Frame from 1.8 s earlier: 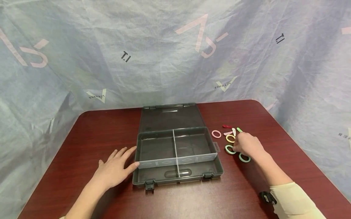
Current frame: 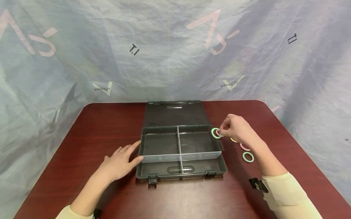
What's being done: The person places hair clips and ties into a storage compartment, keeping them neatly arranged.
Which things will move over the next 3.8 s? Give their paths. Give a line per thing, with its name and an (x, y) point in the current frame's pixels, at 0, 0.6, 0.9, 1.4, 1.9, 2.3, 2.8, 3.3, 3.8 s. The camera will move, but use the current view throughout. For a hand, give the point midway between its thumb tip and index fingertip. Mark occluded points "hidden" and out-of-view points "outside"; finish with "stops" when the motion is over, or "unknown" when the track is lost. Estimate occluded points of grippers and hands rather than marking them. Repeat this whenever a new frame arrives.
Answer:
green hair tie: (217, 133) (204, 132) (195, 135) (184, 137) (178, 137) (170, 134) (162, 135) (155, 136) (151, 136)
right hand: (225, 133) (211, 132) (203, 133) (192, 135) (185, 135) (179, 132) (171, 132) (161, 133) (157, 134)

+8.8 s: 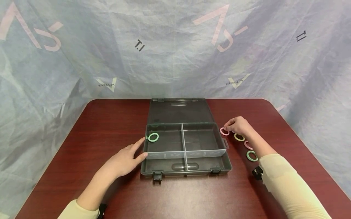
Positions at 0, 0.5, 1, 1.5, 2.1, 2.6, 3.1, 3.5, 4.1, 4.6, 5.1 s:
pink hair tie: (224, 131) (225, 131) (225, 130) (225, 125) (219, 120) (211, 120) (197, 121) (186, 123) (177, 126) (171, 125) (165, 125)
right hand: (227, 129) (227, 129) (228, 128) (227, 123) (221, 119) (214, 118) (200, 118) (188, 121) (179, 123) (173, 122) (168, 123)

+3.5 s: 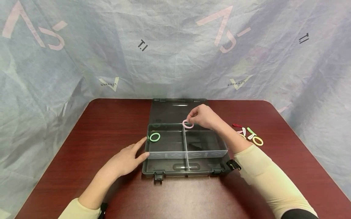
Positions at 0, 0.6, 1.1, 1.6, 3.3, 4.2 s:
pink hair tie: (188, 123) (179, 126) (173, 125) (167, 125) (166, 134) (166, 136)
right hand: (190, 121) (181, 123) (175, 123) (169, 123) (166, 132) (169, 126)

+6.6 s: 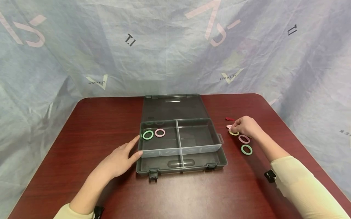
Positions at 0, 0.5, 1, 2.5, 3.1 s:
yellow hair tie: (234, 131) (233, 131) (230, 127) (196, 114) (182, 115)
right hand: (233, 132) (235, 135) (231, 130) (199, 119) (185, 119)

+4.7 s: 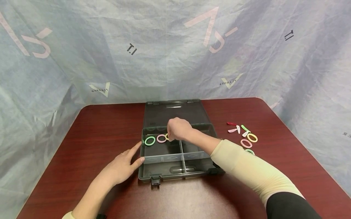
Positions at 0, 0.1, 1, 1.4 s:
right hand: (172, 140) (172, 141) (172, 137) (179, 127)

